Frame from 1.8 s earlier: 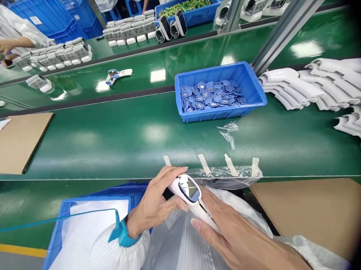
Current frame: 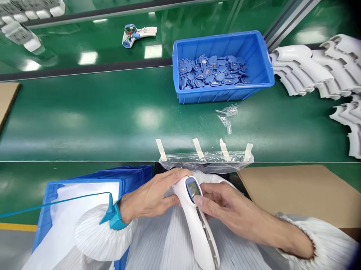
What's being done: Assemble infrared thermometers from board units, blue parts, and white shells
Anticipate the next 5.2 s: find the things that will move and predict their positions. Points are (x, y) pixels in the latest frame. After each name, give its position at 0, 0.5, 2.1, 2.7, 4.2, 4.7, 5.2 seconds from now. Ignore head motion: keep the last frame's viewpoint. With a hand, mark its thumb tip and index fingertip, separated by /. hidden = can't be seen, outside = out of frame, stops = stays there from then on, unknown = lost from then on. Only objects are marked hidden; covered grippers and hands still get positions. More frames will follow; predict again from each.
thermometer board unit with display: (200, 210) (202, 214) (188, 187) (195, 226) (197, 240) (198, 222) (203, 220)
white thermometer shell half: (193, 219) (196, 224) (186, 198) (194, 236) (206, 244) (208, 230) (209, 229)
left hand: (182, 197)/(196, 180) (184, 202)/(199, 176) (175, 178)/(184, 171) (211, 239)/(198, 213) (194, 246)/(204, 244) (206, 246)/(205, 206) (209, 232)/(212, 213)
right hand: (192, 199)/(198, 214) (196, 197)/(186, 208) unknown

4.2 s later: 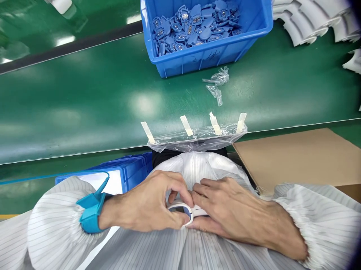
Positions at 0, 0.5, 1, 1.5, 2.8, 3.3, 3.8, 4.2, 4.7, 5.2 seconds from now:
thermometer board unit with display: (186, 212) (186, 196) (191, 194) (188, 162) (163, 105) (159, 114) (162, 123) (161, 128) (162, 134) (154, 146)
white thermometer shell half: (195, 214) (196, 202) (196, 202) (188, 174) (173, 138) (170, 146) (167, 144) (168, 146) (169, 150) (161, 162)
left hand: (182, 218)/(192, 215) (192, 216)/(192, 181) (195, 204)/(197, 187) (192, 175)/(176, 145) (147, 119)/(142, 88) (140, 127)/(135, 94) (142, 128)/(134, 94) (141, 131)/(136, 98) (141, 133)/(135, 100) (175, 168)/(163, 141)
right hand: (188, 225)/(195, 205) (191, 209)/(188, 193) (195, 203)/(192, 191) (201, 172)/(183, 159) (169, 115)/(153, 112) (162, 128)/(152, 121) (158, 141)/(153, 137) (156, 152)/(149, 129) (160, 166)/(156, 129) (164, 159)/(157, 151)

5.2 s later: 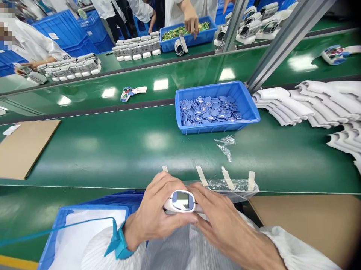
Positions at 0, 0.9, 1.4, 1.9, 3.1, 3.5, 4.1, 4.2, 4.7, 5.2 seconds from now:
thermometer board unit with display: (185, 200) (167, 182) (98, 130) stops
white thermometer shell half: (179, 211) (176, 191) (95, 127) stops
thermometer board unit with display: (133, 92) (133, 92) (133, 92) (150, 59) (204, 173) (212, 181) (202, 165) (202, 162) (209, 158) (214, 177)
white thermometer shell half: hidden hidden hidden hidden hidden hidden (297, 110) (253, 143) (207, 169) (212, 191)
left hand: (201, 224)/(190, 195) (172, 182)/(164, 177) (128, 105)/(121, 107) (161, 81)/(159, 82) (207, 183)/(198, 171) (209, 192)/(202, 179) (191, 157)/(196, 163) (189, 152)/(198, 160) (208, 173)/(199, 154) (195, 185)/(197, 164)
right hand: (186, 210)/(179, 200) (189, 195)/(185, 181) (212, 165)/(208, 151) unknown

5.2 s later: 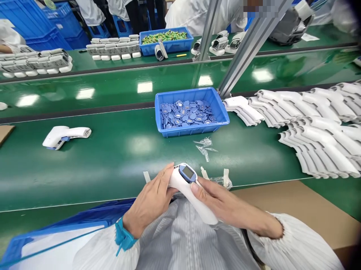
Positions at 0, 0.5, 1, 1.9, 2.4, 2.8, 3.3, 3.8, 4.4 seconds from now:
thermometer board unit with display: (192, 178) (185, 187) (174, 172) (172, 173) (168, 167) (165, 161) (160, 155) (162, 155) (175, 157)
white thermometer shell half: (190, 193) (177, 192) (167, 178) (172, 175) (168, 170) (164, 165) (160, 159) (161, 160) (175, 158)
small blue plastic cap: hidden hidden hidden hidden hidden (187, 114) (179, 153) (173, 152) hidden
left hand: (176, 188)/(176, 167) (182, 193)/(179, 176) (179, 181)/(170, 173) (182, 177)/(176, 172) unknown
right hand: (190, 186)/(182, 191) (185, 199)/(185, 202) (177, 169)/(172, 166) (167, 142)/(171, 165) (186, 112)/(190, 110) (188, 111)/(187, 110) (176, 151)/(171, 147) (179, 155)/(162, 140) (184, 157)/(178, 156)

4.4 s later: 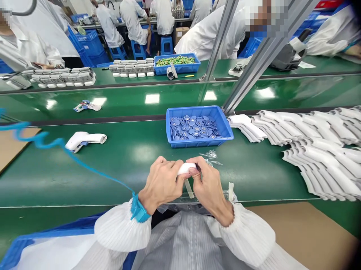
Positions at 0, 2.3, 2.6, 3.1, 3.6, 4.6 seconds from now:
white thermometer shell half: (83, 137) (83, 137) (83, 137) (83, 137) (83, 137) (95, 149)
thermometer board unit with display: (185, 168) (147, 103) stops
white thermometer shell half: (185, 170) (147, 101) stops
thermometer board unit with display: (87, 106) (123, 106) (115, 145) (124, 173) (124, 181) (127, 153)
left hand: (186, 174)/(183, 174) (124, 111)/(122, 108) (137, 156)/(134, 153) (158, 175)/(155, 175) (167, 182)/(162, 173) (100, 160)/(96, 146)

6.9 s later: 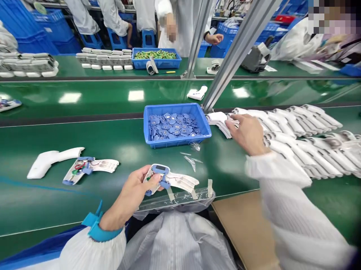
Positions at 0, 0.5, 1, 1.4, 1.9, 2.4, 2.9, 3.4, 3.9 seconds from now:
thermometer board unit with display: (168, 179) (174, 169) (171, 168) (179, 175) (179, 187) (177, 178) (168, 179) (161, 185) hidden
white thermometer shell half: (230, 120) (207, 150) (173, 179) (176, 185) (171, 195) (171, 188) (161, 187) (160, 189) hidden
left hand: (165, 174)/(167, 174) (161, 160)/(171, 165) (171, 178)/(172, 171) (173, 191)/(171, 169) (173, 199)/(171, 180) (167, 191)/(163, 170) (170, 192)/(162, 185) (168, 187)/(167, 181) (169, 186)/(171, 185)
right hand: (225, 124)/(228, 122) (214, 156)/(218, 147) (176, 185)/(178, 174) (176, 194)/(175, 196) (176, 205)/(172, 201) (175, 196)/(166, 190) (167, 176)/(165, 176) (151, 159)/(162, 178) (152, 158)/(162, 178)

